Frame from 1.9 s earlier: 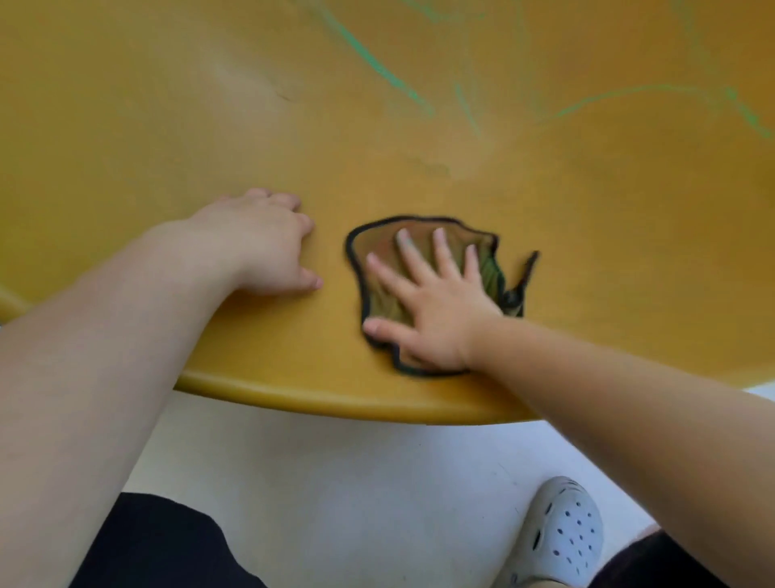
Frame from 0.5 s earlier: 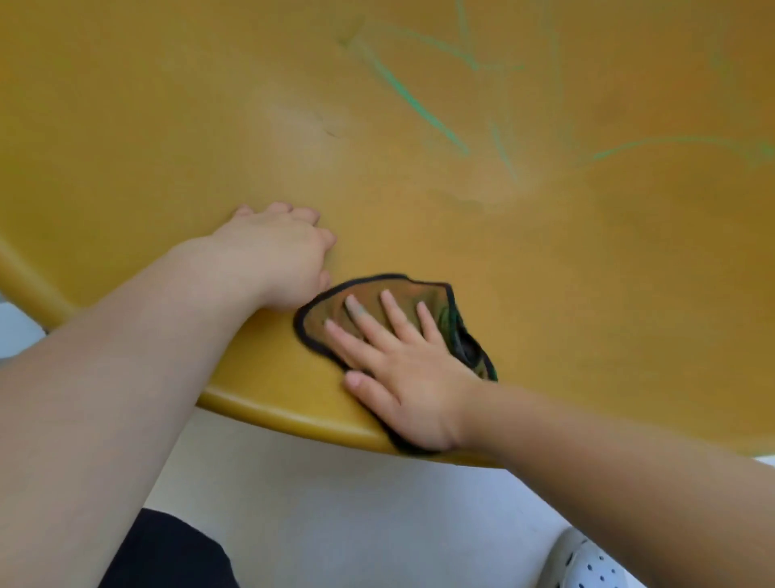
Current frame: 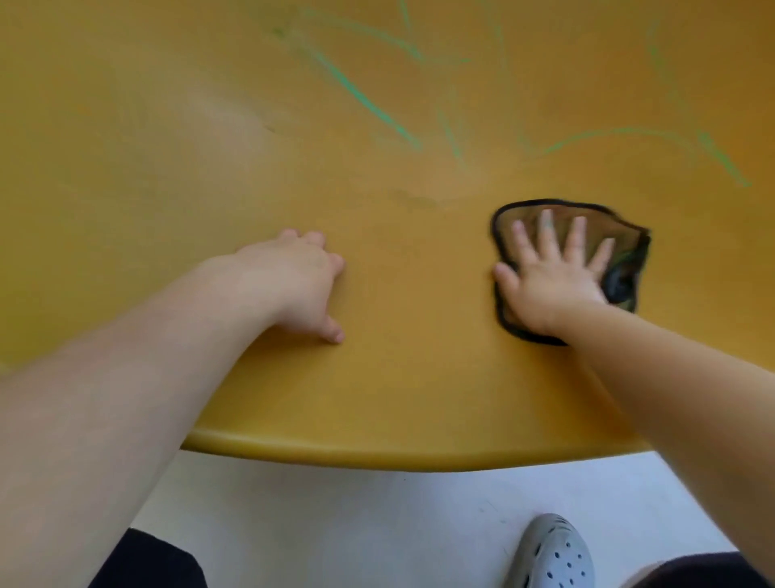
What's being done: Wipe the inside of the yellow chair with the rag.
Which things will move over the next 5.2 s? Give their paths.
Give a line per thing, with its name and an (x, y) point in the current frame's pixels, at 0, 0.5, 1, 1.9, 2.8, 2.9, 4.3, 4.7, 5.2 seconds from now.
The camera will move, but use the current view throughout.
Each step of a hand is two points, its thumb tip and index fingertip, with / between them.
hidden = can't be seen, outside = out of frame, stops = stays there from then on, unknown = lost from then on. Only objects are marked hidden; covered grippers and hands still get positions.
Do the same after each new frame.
brown rag with black trim: (567, 267) (726, 267) (614, 318) (760, 237) outside (711, 124) outside (610, 354) (510, 320)
left hand: (342, 342)/(333, 268) (441, 348)/(460, 236) (498, 327)/(508, 218) (513, 333)/(540, 228) (513, 329)/(537, 228) (512, 330)/(535, 230) (516, 331)/(535, 234) (464, 276)/(465, 239) (441, 235)/(433, 218)
right hand: (493, 263)/(513, 226) (637, 291)/(636, 236) (555, 341)/(547, 284) (676, 275)/(694, 200) (714, 114)/(772, 44) (637, 134)/(690, 77) (689, 218)/(729, 165) (580, 350)/(565, 300) (469, 320)/(477, 273)

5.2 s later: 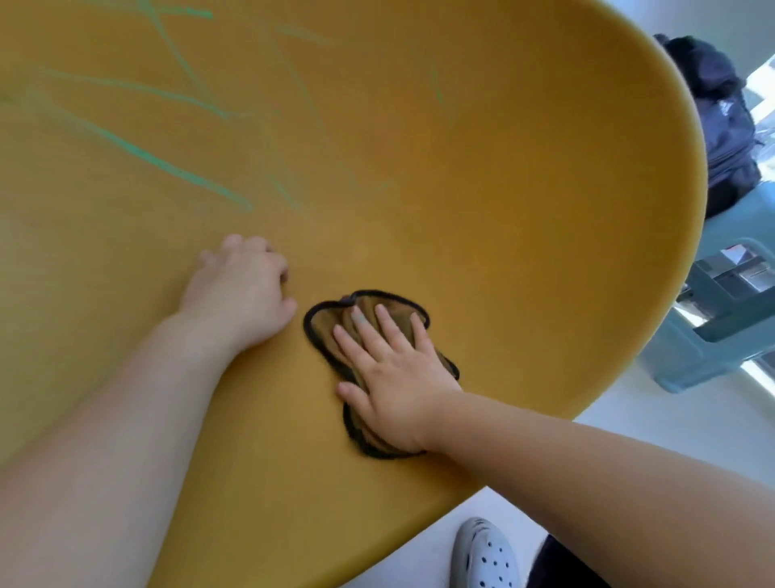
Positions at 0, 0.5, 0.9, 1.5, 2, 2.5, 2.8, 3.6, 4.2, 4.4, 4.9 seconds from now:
brown rag with black trim: (380, 366) (524, 109) (345, 253) (322, 199) (420, 104) (415, 180) (363, 199) (308, 262) (373, 221) (211, 264) (370, 203)
left hand: (292, 293)/(280, 275) (308, 297)/(272, 262) (305, 295)/(257, 244) (304, 294)/(245, 237) (307, 275)/(240, 232) (233, 228)/(191, 217) (228, 226)/(190, 216) (151, 206)/(142, 190) (63, 479)/(11, 329) (54, 483)/(9, 354) (43, 485)/(2, 360)
right hand: (340, 380)/(338, 325) (469, 132)/(505, 75) (322, 281)/(306, 235) (293, 221)/(293, 167) (379, 118)/(411, 66) (393, 209)/(385, 168) (324, 204)/(349, 161) (258, 264)/(281, 214) (317, 217)/(362, 184) (146, 273)/(172, 215) (322, 207)/(350, 164)

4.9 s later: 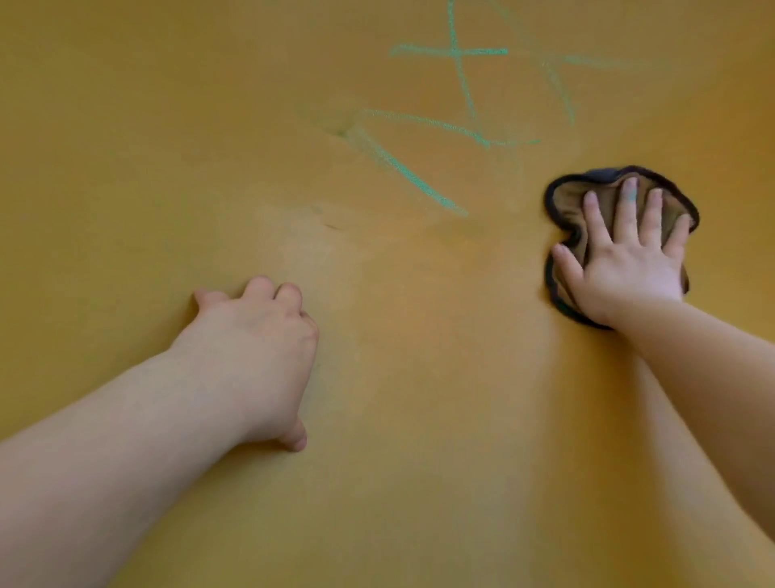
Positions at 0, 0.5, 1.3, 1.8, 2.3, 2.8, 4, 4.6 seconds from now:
brown rag with black trim: (619, 242) (449, 376) (505, 310) (361, 340) (646, 215) (690, 121) (462, 211) (448, 179)
left hand: (311, 443)/(299, 330) (318, 429)/(298, 337) (320, 404)/(284, 323) (297, 345)/(268, 312) (314, 309)/(289, 188) (382, 302)/(312, 155) (394, 310)/(338, 166) (394, 313)/(346, 168)
right hand: (560, 240)/(598, 197) (436, 410)/(407, 350) (483, 330)/(471, 275) (312, 354)/(322, 292) (577, 209)/(638, 180) (626, 143)/(691, 71) (439, 246)/(431, 186) (418, 222)/(405, 168)

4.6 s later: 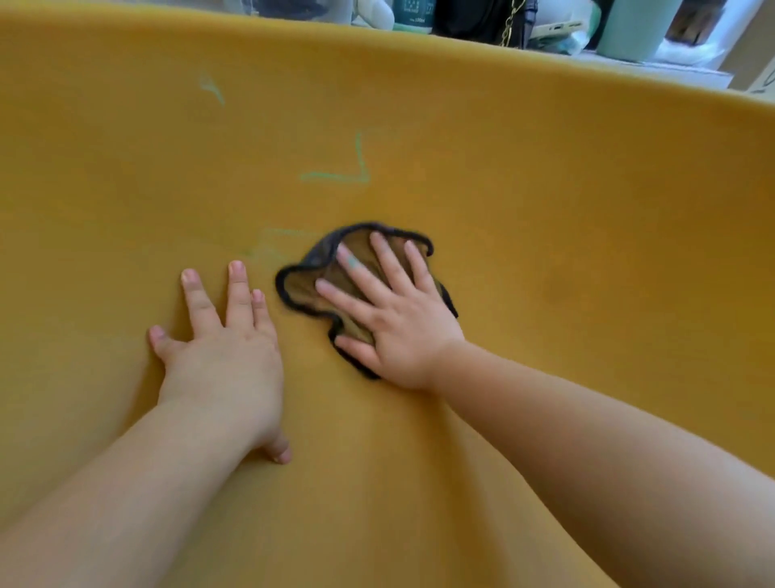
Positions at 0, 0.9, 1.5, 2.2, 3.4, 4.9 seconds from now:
brown rag with black trim: (369, 295) (408, 287) (394, 339) (375, 374) (348, 363) (236, 191)
left hand: (303, 459)/(253, 286) (296, 458)/(260, 290) (295, 453)/(259, 288) (292, 449)/(261, 286) (49, 399)/(111, 212) outside/(72, 74)
right hand: (337, 341)/(322, 284) (384, 338)/(371, 253) (351, 378)/(356, 288) (327, 411)/(328, 332) (281, 374)/(319, 295) (149, 220)/(187, 129)

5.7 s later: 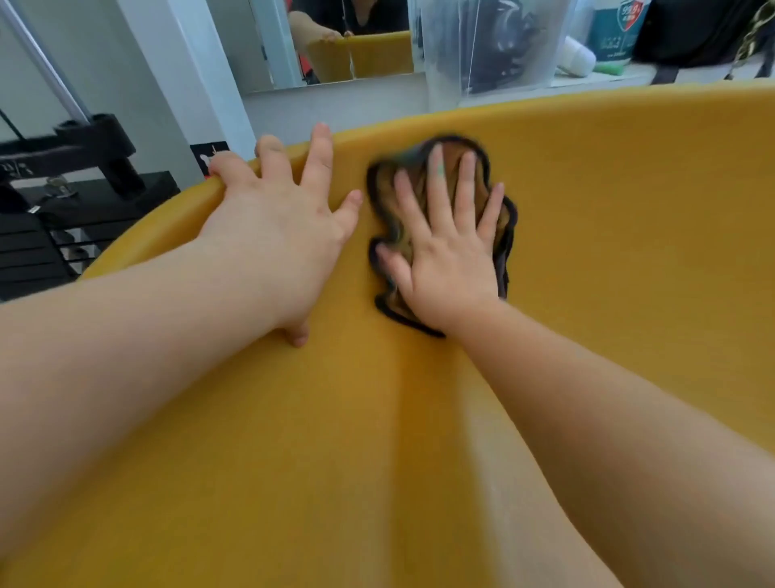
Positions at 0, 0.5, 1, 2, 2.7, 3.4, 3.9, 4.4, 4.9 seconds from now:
brown rag with black trim: (440, 233) (584, 328) (326, 284) outside outside outside outside (358, 564) outside
left hand: (314, 336)/(371, 178) (317, 334)/(347, 183) (256, 354)/(232, 148) (331, 455)/(314, 299) outside/(370, 511) (321, 576)/(315, 505) outside outside/(208, 566) outside/(612, 551)
right hand: (381, 248)/(405, 181) (521, 321)/(548, 269) (271, 278)/(286, 203) outside/(557, 512) outside outside outside/(246, 577) (279, 568)/(311, 469) outside

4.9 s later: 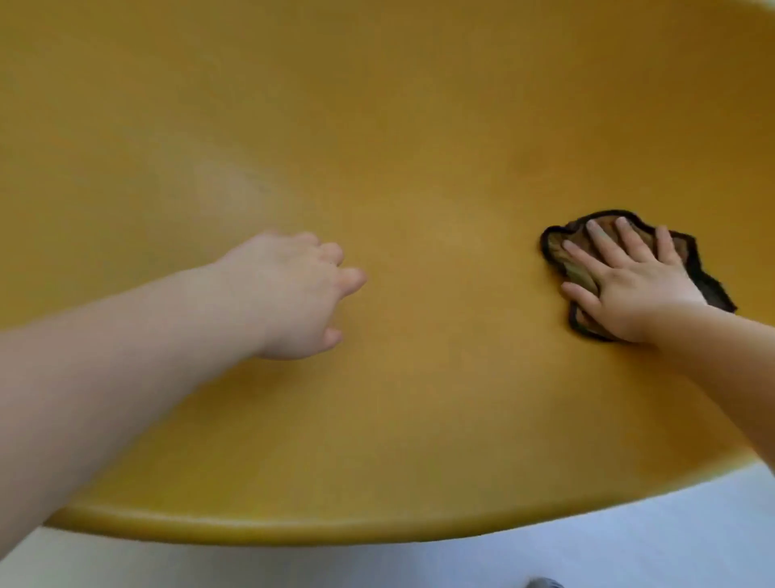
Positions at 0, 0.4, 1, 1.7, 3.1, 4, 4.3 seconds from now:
brown rag with black trim: (630, 274) (525, 424) (550, 198) (577, 60) (398, 279) (144, 194) (88, 36)
left hand: (354, 331)/(370, 270) (431, 335)/(426, 240) (436, 348)/(440, 248) (419, 312)/(434, 209) (328, 297)/(315, 249) outside outside
right hand: (567, 272)/(574, 235) (475, 456)/(448, 390) (499, 200)/(521, 159) (533, 51)/(567, 0) (352, 265)/(372, 229) (140, 197)/(189, 165) outside/(190, 4)

